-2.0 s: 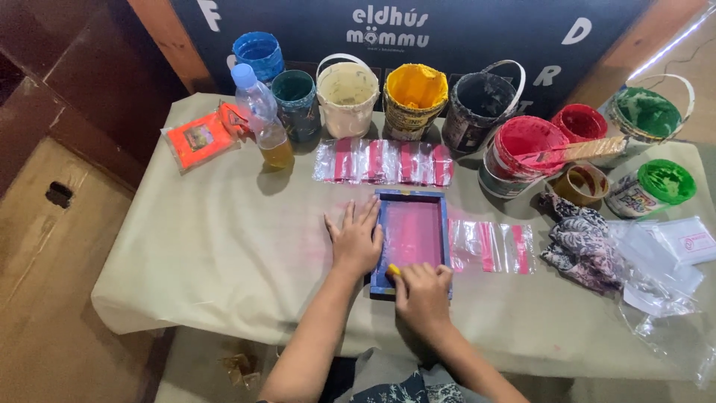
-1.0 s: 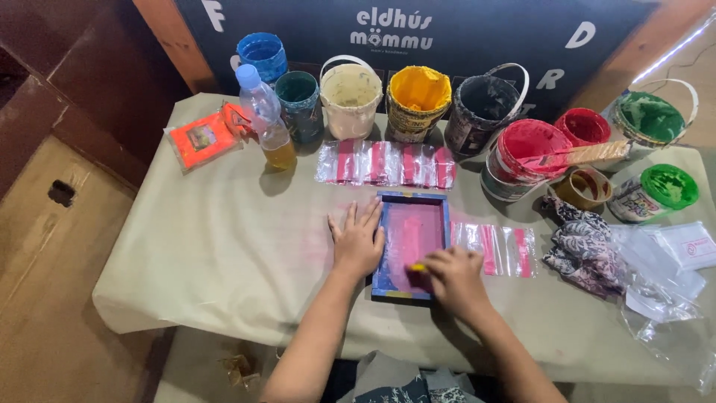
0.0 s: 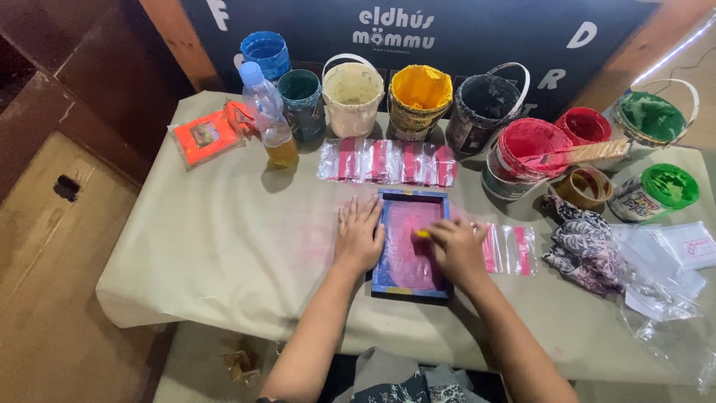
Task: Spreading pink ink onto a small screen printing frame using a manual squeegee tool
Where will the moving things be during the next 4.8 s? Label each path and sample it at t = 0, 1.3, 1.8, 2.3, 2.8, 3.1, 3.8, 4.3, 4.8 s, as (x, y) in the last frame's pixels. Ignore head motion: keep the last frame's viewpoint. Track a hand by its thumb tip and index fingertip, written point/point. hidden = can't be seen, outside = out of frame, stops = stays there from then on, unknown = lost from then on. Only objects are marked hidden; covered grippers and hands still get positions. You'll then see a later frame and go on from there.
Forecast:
yellow squeegee: (424, 234) (400, 251) (413, 235) (415, 284) (429, 202) (421, 258) (428, 205) (429, 280) (410, 247)
right hand: (431, 239)/(426, 233) (405, 255)/(399, 246) (424, 241)/(413, 234) (422, 290)/(413, 275) (437, 205)/(432, 201) (432, 264)/(420, 255) (436, 209)/(430, 205) (441, 293)/(431, 278) (412, 256)/(415, 255)

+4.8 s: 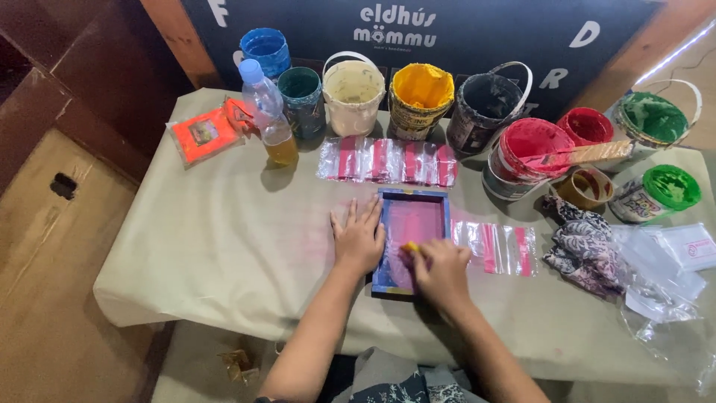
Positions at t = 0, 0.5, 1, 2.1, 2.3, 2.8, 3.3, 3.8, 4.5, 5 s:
yellow squeegee: (411, 247) (411, 269) (427, 218) (418, 268) (422, 246) (408, 261) (428, 228) (428, 239) (418, 214) (416, 284)
right hand: (413, 256)/(415, 255) (421, 279)/(412, 267) (432, 222)/(428, 219) (430, 275)/(419, 264) (432, 254)/(424, 246) (421, 270)/(409, 260) (435, 235)/(431, 233) (437, 244)/(427, 238) (424, 218)/(420, 215) (427, 290)/(417, 283)

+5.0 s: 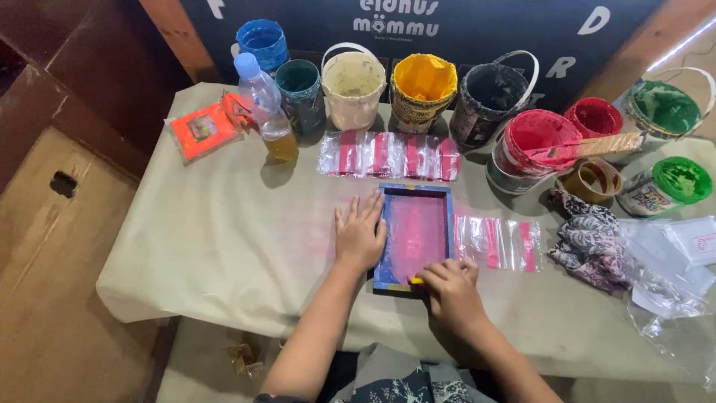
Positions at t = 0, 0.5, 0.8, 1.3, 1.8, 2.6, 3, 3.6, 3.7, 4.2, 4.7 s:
yellow squeegee: (417, 281) (401, 213) (405, 262) (419, 227) (415, 267) (416, 283) stops
blue screen printing frame: (414, 240) (414, 240) (414, 240) (414, 240) (414, 240) (412, 238) (412, 238) (412, 236) (412, 236) (412, 234) (408, 227)
left hand: (382, 223)/(384, 196) (382, 223)/(384, 196) (382, 222)/(384, 196) (382, 223)/(384, 196) (383, 221)/(385, 196) (384, 229)/(370, 235) (382, 228)/(368, 236) (379, 226)/(368, 235) stops
right hand: (429, 286)/(419, 280) (408, 216)/(403, 211) (419, 274)/(404, 260) (427, 233)/(419, 226) (430, 278)/(416, 266) (473, 250)/(475, 224) (475, 252)/(476, 231) (477, 254)/(474, 232) stops

